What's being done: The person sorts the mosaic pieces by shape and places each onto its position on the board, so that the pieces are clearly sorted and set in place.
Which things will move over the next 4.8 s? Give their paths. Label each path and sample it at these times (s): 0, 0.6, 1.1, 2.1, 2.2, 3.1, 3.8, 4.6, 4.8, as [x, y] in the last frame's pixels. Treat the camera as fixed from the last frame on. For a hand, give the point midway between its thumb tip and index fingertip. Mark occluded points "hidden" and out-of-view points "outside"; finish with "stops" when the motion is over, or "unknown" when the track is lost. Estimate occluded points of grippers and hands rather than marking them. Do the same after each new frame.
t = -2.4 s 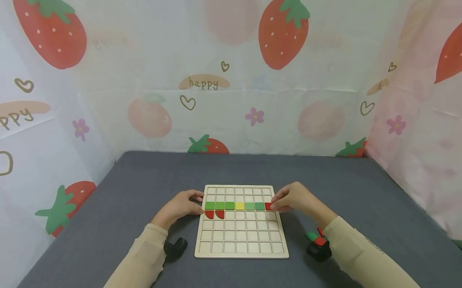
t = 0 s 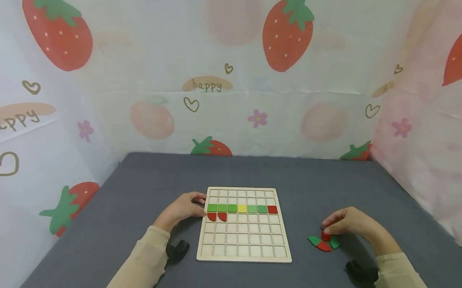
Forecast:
red quarter-circle mosaic piece: [326, 236] [326, 236] [325, 236] [325, 235] [325, 235] [318, 224] [298, 219] [276, 216] [270, 214]
right hand: [314, 222] [316, 227] [315, 229] [316, 227] [317, 226] [311, 218] [291, 213] [272, 209] [266, 207]

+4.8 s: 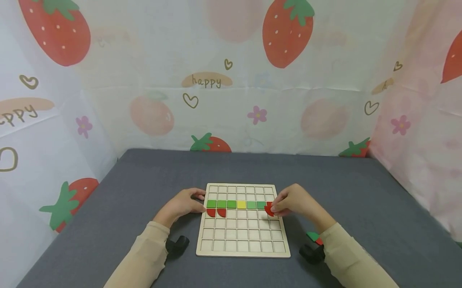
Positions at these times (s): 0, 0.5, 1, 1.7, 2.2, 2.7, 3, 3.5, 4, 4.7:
red quarter-circle mosaic piece: [269, 210] [259, 209] [251, 209] [238, 210] [233, 210] stops
right hand: [266, 204] [256, 202] [249, 202] [237, 203] [232, 204] [232, 205] [231, 206] [232, 207] [239, 203] [262, 203]

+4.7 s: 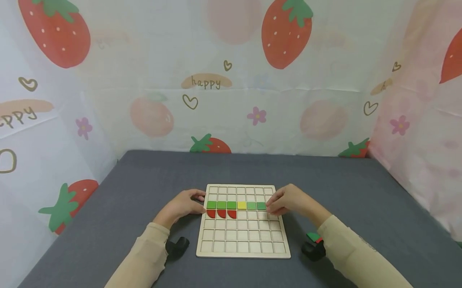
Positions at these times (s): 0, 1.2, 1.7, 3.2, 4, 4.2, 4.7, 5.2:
right hand: [261, 203] [296, 216] [303, 220] [306, 231] [305, 232] stops

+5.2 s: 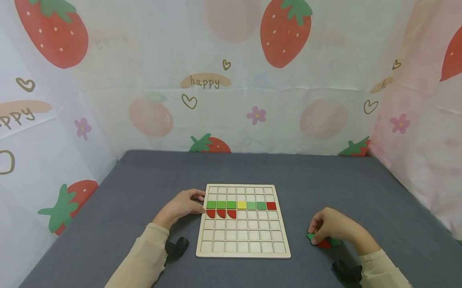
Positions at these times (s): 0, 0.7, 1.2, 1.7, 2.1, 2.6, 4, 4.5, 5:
green quarter-circle mosaic piece: [311, 237] [303, 226] [288, 215] [275, 214] [265, 216] [256, 212] [242, 214] stops
right hand: [303, 233] [293, 222] [279, 212] [267, 210] [260, 209] [253, 206] [241, 207] [241, 208] [244, 205]

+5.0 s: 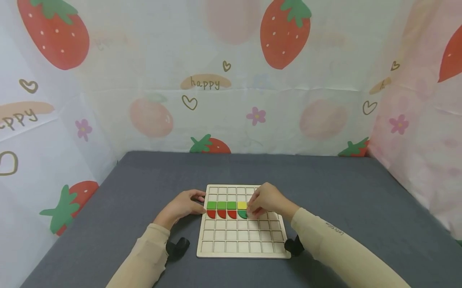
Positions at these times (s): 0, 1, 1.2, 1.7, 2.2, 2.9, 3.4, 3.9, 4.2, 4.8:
red quarter-circle mosaic piece: [323, 244] [323, 244] [323, 244] [323, 244] [324, 244] [319, 240] [309, 233] [306, 231] [291, 224] [266, 213]
right hand: [245, 205] [288, 212] [296, 215] [309, 222] [317, 233] [311, 232] [302, 227] [298, 223] [285, 216] [262, 206]

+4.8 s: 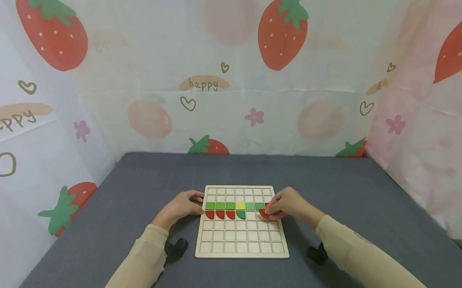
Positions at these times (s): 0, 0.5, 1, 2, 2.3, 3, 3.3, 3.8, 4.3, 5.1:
red quarter-circle mosaic piece: [264, 214] [254, 212] [252, 214] stops
green quarter-circle mosaic piece: [333, 246] [333, 246] [333, 246] [333, 246] [333, 246] [333, 246] [333, 246] [333, 246] [330, 248] [303, 233]
right hand: [261, 207] [252, 205] [249, 206] [263, 204] [277, 208] [307, 223] [320, 230] [325, 240] [321, 244] [296, 229]

